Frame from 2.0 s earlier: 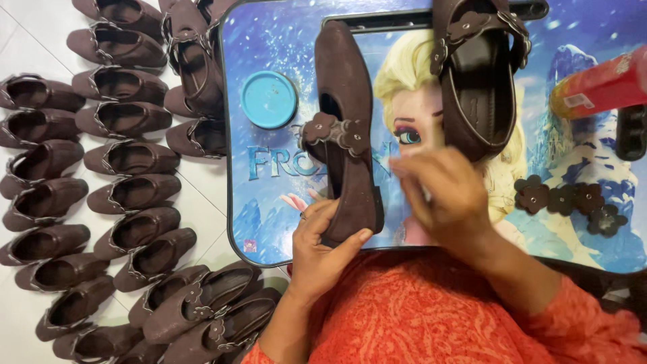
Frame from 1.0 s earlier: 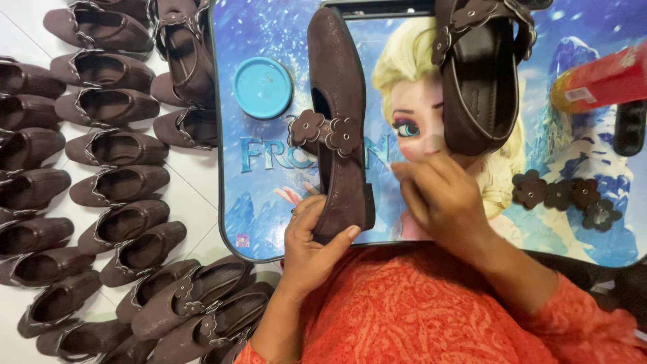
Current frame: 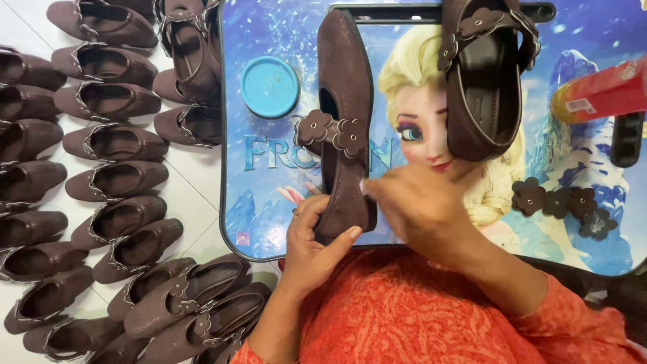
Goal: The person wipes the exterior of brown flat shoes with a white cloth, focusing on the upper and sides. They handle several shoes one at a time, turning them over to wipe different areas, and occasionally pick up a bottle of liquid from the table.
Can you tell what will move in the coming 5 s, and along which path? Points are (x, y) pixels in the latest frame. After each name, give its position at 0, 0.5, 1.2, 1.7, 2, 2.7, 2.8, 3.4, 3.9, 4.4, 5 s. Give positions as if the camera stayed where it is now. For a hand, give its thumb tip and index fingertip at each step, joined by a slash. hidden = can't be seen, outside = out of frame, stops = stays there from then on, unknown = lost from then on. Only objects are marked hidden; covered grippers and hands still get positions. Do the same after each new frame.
brown flat shoe with flower strap: (346, 125) (345, 126) (349, 124) (349, 122) (346, 125) (348, 125) (346, 126) (350, 122) (350, 121) (363, 110) (362, 108)
small white cloth: (365, 186) (381, 249) (361, 178) (390, 231) (356, 214) (390, 215) (375, 221) (388, 146) (363, 147) (440, 196) (466, 184)
left hand: (354, 230)/(338, 202) (355, 231)/(337, 204) (364, 240)/(345, 202) (361, 241)/(344, 204) (360, 241)/(344, 206) (364, 242)/(347, 208) (363, 242)/(347, 207) (365, 238)/(347, 203) (375, 236)/(353, 200) (402, 210)/(389, 157) (403, 202)/(395, 153)
right hand: (384, 197)/(381, 188) (386, 237)/(377, 232) (374, 194)/(364, 179) (409, 240)/(387, 226) (386, 237)/(365, 218) (407, 232)/(393, 214) (404, 230)/(389, 211) (404, 169)/(389, 150) (394, 155)/(378, 131) (439, 216)/(422, 203) (465, 194)/(451, 186)

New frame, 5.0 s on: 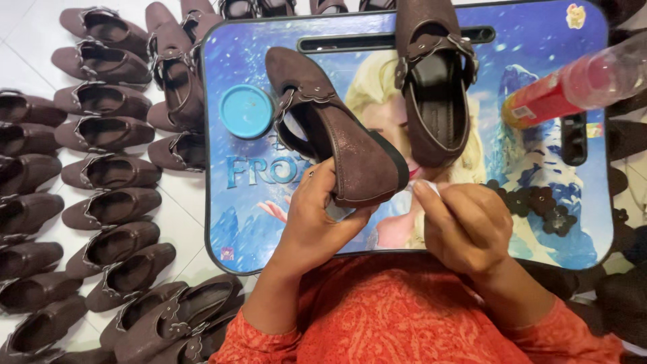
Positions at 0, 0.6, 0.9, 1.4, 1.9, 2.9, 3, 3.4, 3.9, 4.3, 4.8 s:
brown flat shoe with flower strap: (332, 126) (330, 151) (313, 187) (320, 190) (318, 190) (323, 213) (327, 218) (335, 217) (335, 209) (337, 208) (326, 219)
small white cloth: (425, 188) (527, 180) outside hidden hidden hidden hidden hidden (342, 224) (331, 228) (373, 192)
plastic bottle with red label and yellow cap: (576, 88) (576, 88) (576, 88) (576, 88) (566, 86) (538, 79) stops
left hand: (372, 209)/(358, 164) (362, 251)/(337, 218) (304, 269)/(295, 254) (243, 239)/(238, 225) (269, 255)/(260, 229) (288, 265)/(214, 255) (309, 278)/(225, 280) (311, 269)/(231, 287) (309, 261)/(220, 269) (302, 253)/(218, 245) (303, 254)/(250, 235)
right hand: (426, 197)/(410, 190) (551, 177)/(547, 157) outside unknown

